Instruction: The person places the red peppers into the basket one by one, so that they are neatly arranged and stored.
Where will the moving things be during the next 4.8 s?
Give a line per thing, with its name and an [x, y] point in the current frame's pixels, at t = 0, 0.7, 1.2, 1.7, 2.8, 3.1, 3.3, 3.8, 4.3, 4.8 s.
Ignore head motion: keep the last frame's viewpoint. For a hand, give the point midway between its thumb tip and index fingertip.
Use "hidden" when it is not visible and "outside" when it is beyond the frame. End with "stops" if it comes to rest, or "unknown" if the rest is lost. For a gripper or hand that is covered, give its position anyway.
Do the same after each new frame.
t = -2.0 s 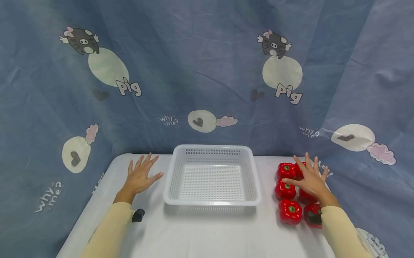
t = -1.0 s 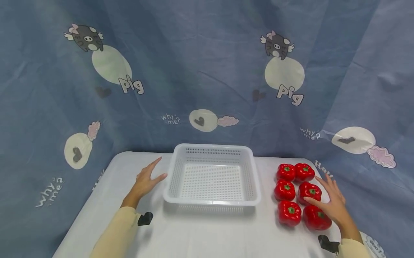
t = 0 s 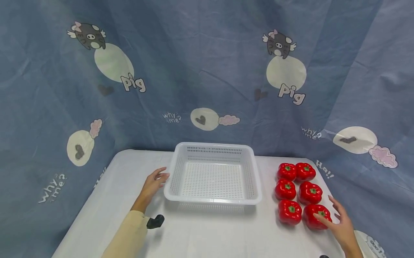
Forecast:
red bell pepper: [317, 216] [318, 217] [317, 216] [317, 217] [322, 217] [325, 213] [326, 209] [320, 199] [309, 188] [293, 176]
right hand: [315, 202] [312, 210] [310, 211] [310, 212] [316, 211] [318, 206] [321, 203] [314, 193] [300, 182] [285, 172]

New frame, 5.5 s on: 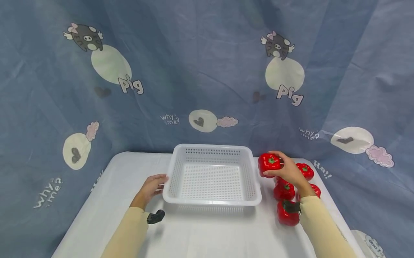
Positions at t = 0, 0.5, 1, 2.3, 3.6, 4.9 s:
red bell pepper: [270, 165] [255, 161] [243, 162] [218, 160] [197, 161] [188, 163]
right hand: [261, 162] [247, 157] [235, 159] [210, 157] [193, 158] [183, 160]

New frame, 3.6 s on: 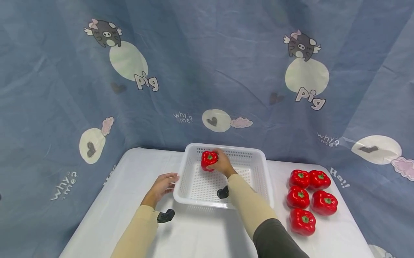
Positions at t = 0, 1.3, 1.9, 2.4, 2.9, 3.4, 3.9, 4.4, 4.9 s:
red bell pepper: [209, 161] [200, 162] stops
right hand: [204, 158] [194, 159] [196, 159] [205, 159] [217, 165] [230, 170] [250, 176] [271, 183] [288, 193]

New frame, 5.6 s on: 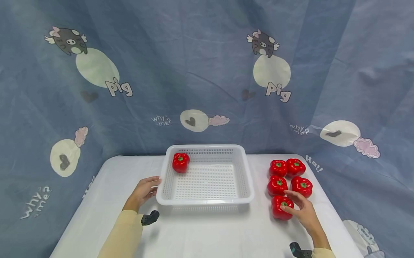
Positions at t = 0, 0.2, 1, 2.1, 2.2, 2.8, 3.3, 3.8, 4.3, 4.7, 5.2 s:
red bell pepper: [283, 207] [282, 207] [283, 207] [278, 204] [277, 203] [273, 194] [268, 185] [259, 176] [250, 172] [241, 169] [233, 166]
right hand: [275, 195] [276, 199] [276, 204] [273, 201] [273, 201] [269, 190] [264, 180] [256, 171] [245, 167] [236, 165] [228, 161]

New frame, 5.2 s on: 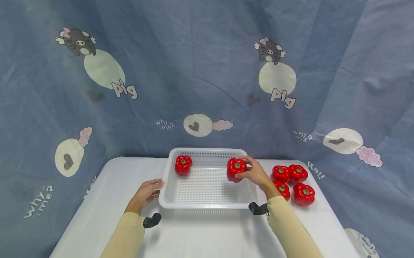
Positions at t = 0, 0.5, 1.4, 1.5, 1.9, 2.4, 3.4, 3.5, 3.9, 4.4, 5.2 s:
red bell pepper: [236, 170] [227, 167] [216, 166] [215, 166] [211, 166] [207, 166] [203, 166] stops
right hand: [231, 165] [222, 163] [210, 162] [209, 162] [204, 162] [201, 162] [198, 162] [198, 162] [200, 160] [210, 161] [235, 162]

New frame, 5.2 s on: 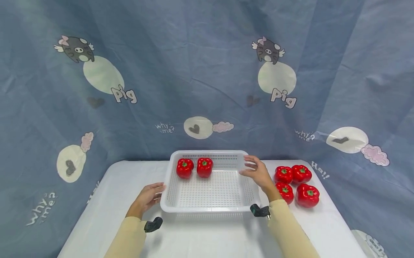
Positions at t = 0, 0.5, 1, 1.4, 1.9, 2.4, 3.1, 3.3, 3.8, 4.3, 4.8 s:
red bell pepper: [307, 196] [307, 196] [307, 196] [307, 196] [307, 196] [307, 196] [309, 196] [308, 197] [309, 196] [313, 191] [310, 185]
right hand: [236, 164] [255, 166] [276, 167] [290, 171] [299, 180] [301, 185] [301, 192] [302, 193] [302, 192] [307, 187] [305, 180]

